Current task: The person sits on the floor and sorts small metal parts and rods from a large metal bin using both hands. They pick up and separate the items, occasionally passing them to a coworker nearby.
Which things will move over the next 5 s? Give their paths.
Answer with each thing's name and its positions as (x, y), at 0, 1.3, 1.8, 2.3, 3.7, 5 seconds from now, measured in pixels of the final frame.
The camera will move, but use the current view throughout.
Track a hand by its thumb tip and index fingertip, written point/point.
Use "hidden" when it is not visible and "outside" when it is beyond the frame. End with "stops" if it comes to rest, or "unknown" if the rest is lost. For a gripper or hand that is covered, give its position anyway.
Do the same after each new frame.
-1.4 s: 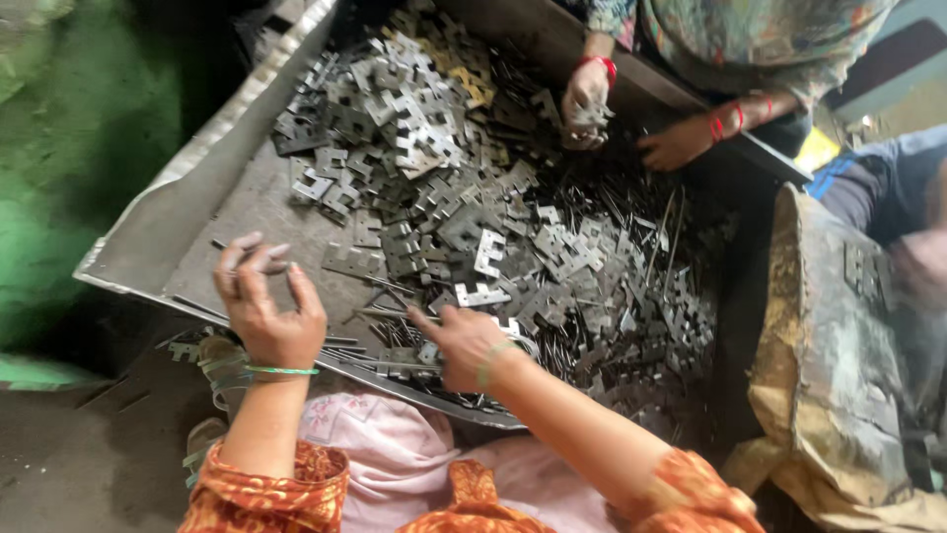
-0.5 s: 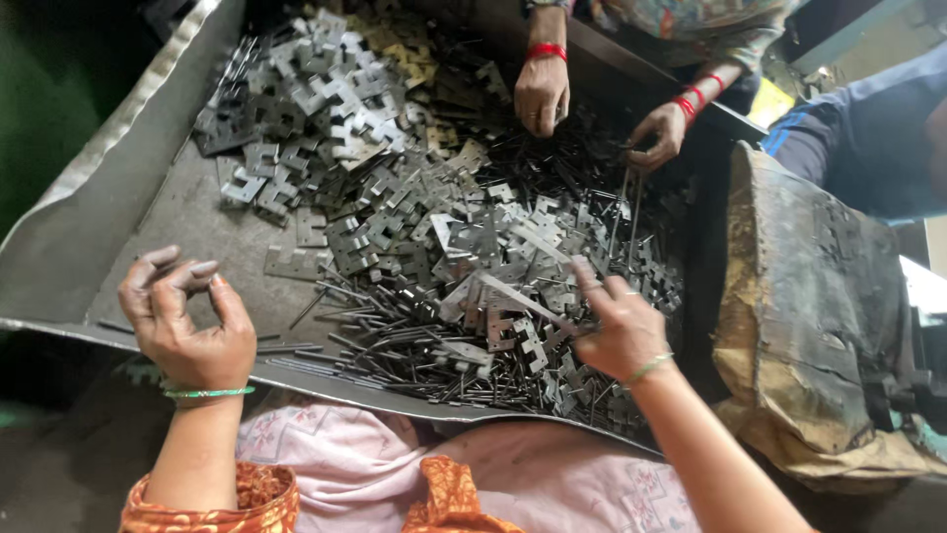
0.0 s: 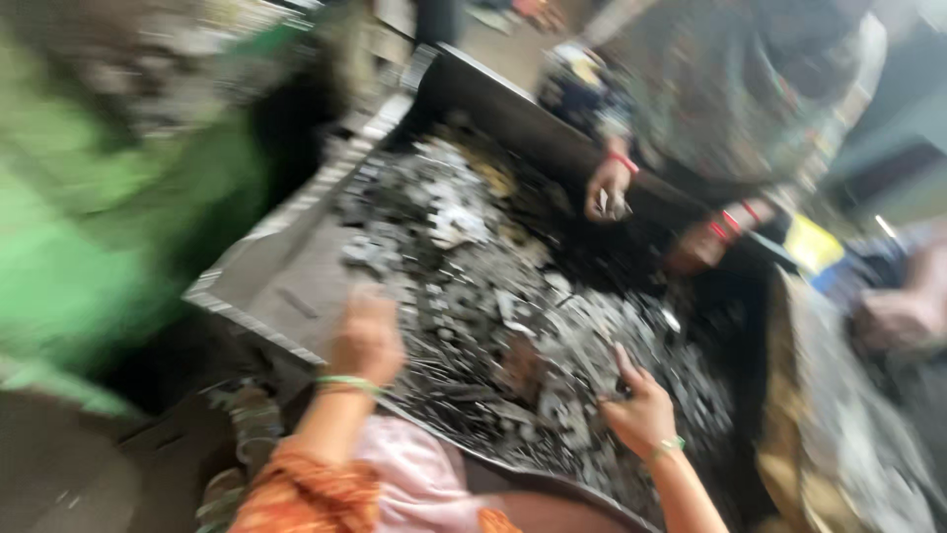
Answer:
dark steel hinge leaf: hidden hidden hidden hidden (695, 442) (629, 416)
left hand: (387, 322)/(394, 301) (444, 353)/(445, 332) (460, 373)/(467, 351) (530, 410)/(545, 367) (532, 383)/(525, 373) (550, 392)/(548, 376)
right hand: (599, 400)/(616, 342) (589, 355)/(598, 322) (659, 439)/(682, 422) (582, 450)/(574, 397) (719, 424)/(683, 406) (622, 432)/(633, 394)

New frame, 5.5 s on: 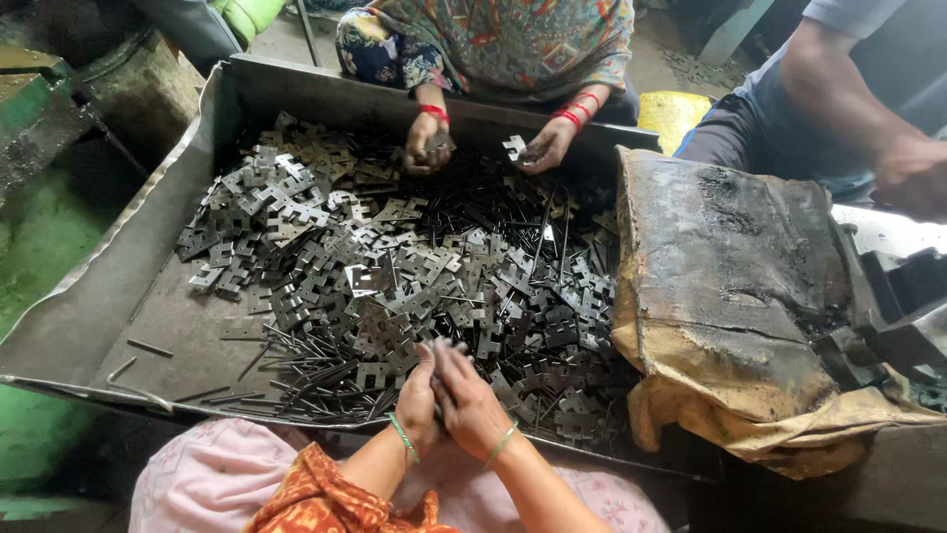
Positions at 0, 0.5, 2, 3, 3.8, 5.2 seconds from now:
shiny steel hinge leaf: (438, 363) (604, 303) (716, 309) hidden hidden hidden
dark steel hinge leaf: (442, 367) (609, 303) (724, 307) hidden hidden hidden
brownish steel hinge: hidden hidden (366, 335) hidden (413, 375) (713, 311)
left hand: (419, 350)/(452, 347) (402, 384)/(396, 354) (350, 326)/(355, 320) (346, 361)/(351, 358) (392, 331)/(425, 338) (350, 303)/(358, 309)
right hand: (442, 384)/(439, 342) (606, 312)/(611, 291) (495, 387)/(484, 355) (503, 398)/(494, 383) (434, 395)/(424, 361) (507, 385)/(506, 370)

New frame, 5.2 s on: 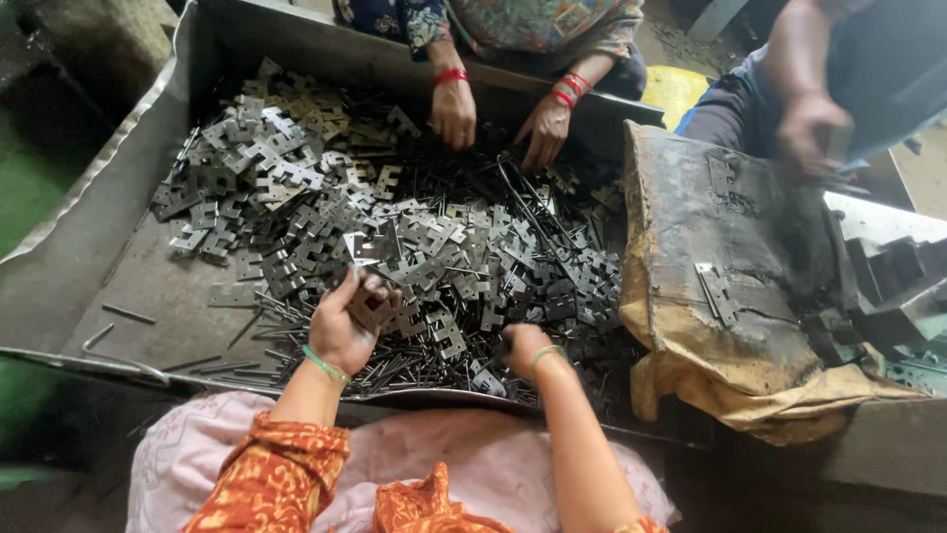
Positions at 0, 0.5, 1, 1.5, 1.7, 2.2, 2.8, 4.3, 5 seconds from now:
steel hinge leaf: (373, 305) (396, 321) (415, 333) (448, 343) (460, 320) (547, 294) (693, 271) hidden hidden
dark steel hinge leaf: hidden (525, 333) (527, 330) (458, 350) (468, 319) (553, 296) (699, 272) hidden hidden
dark steel hinge leaf: hidden hidden hidden hidden hidden hidden hidden (533, 349) (466, 318)
left hand: (358, 274)/(367, 280) (427, 363)/(424, 353) (430, 334)/(429, 329) (447, 314)/(459, 309) (477, 328)/(469, 315) (381, 309)/(367, 294) (421, 313)/(414, 306) (443, 358)/(432, 350) (404, 308)/(418, 300)
right hand: (507, 359)/(506, 344) (525, 330)/(529, 325) (534, 318)/(531, 309) (461, 354)/(459, 316) (480, 339)/(479, 300) (552, 312)/(565, 280) (685, 293)/(691, 255) (529, 326)/(528, 311) (481, 339)/(475, 315)

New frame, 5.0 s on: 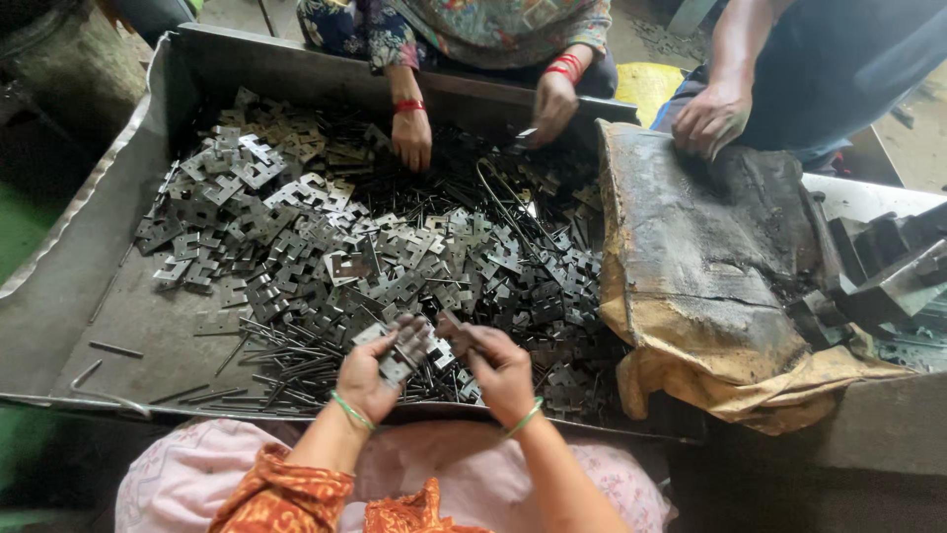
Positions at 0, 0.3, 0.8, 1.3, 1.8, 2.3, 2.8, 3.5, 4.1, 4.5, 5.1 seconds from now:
shiny steel hinge leaf: (397, 360) (441, 338) (692, 274) (701, 285) (701, 285) (701, 285) hidden hidden hidden hidden hidden
dark steel hinge leaf: (453, 332) (447, 338) (697, 274) (709, 283) (709, 283) (709, 283) hidden hidden hidden hidden hidden
grey steel hinge: hidden hidden hidden (385, 349) (366, 326) (376, 337) (384, 345) (428, 348) (477, 328) (714, 244) (702, 274)
left hand: (390, 327)/(404, 317) (430, 325)/(442, 326) (405, 335)/(384, 314) (386, 332)/(402, 339) (376, 318)/(385, 303) (392, 368)/(396, 369) (404, 347)/(394, 334) (394, 332)/(435, 337) (435, 347)/(408, 309) (358, 342)/(331, 335) (373, 314)/(385, 319)
right hand: (468, 352)/(460, 327) (457, 358)/(452, 331) (710, 301)/(704, 272) (520, 358)/(516, 352) (535, 371)/(535, 374) (518, 359)/(517, 314) (519, 372)/(513, 348) (429, 388)/(424, 357) (488, 346)/(488, 319) (717, 274)/(727, 246) (502, 323)/(503, 269)

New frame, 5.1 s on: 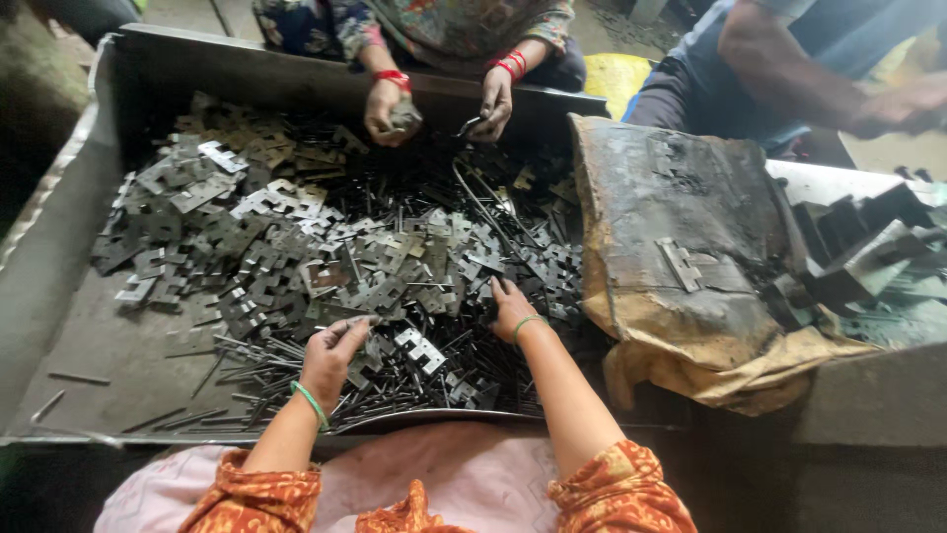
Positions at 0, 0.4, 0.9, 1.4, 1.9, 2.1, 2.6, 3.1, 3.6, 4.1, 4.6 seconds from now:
shiny steel hinge leaf: hidden hidden hidden hidden hidden hidden hidden hidden (368, 360) (337, 345) (405, 358)
dark steel hinge leaf: hidden hidden (498, 365) (500, 352) (489, 356) (486, 355) (481, 350) (478, 344) (467, 344) (488, 313) (414, 357)
left hand: (359, 322)/(371, 326) (391, 360)/(386, 346) (390, 377)/(393, 380) (370, 360)/(372, 362) (372, 368)/(377, 367) (375, 368)/(382, 365) (373, 374)/(375, 377) (364, 374)/(365, 372) (381, 360)/(383, 340) (367, 344)/(374, 328) (391, 338)/(420, 333)
right hand: (490, 322)/(487, 268) (494, 314)/(494, 301) (507, 352)/(509, 342) (493, 359)/(496, 348) (488, 359)/(483, 352) (482, 359)/(479, 350) (475, 358)/(475, 348) (470, 354)/(471, 343) (470, 333)/(473, 326) (487, 317)/(493, 292) (445, 384)/(413, 367)

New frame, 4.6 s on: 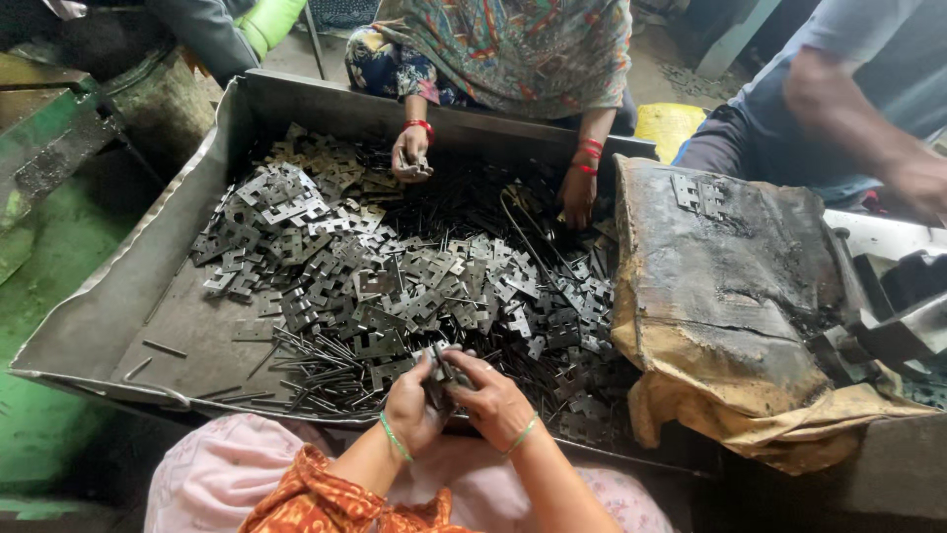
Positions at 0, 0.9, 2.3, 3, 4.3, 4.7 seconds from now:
shiny steel hinge leaf: (436, 373) (717, 290) hidden hidden hidden hidden
dark steel hinge leaf: (445, 373) (722, 290) hidden hidden hidden hidden
grey steel hinge leaf: hidden hidden hidden (381, 324) (443, 357) (647, 281)
dark steel hinge leaf: hidden hidden hidden (509, 366) (451, 356) (653, 280)
left hand: (427, 353)/(454, 352) (394, 323)/(358, 299) (436, 366)/(419, 342) (370, 295)/(386, 292) (432, 330)/(453, 331) (425, 380)/(399, 352)
right hand: (472, 402)/(443, 380) (720, 308)/(720, 274) (462, 338)/(473, 324) (512, 373)/(513, 359) (462, 376)/(462, 345) (659, 296)/(660, 280)

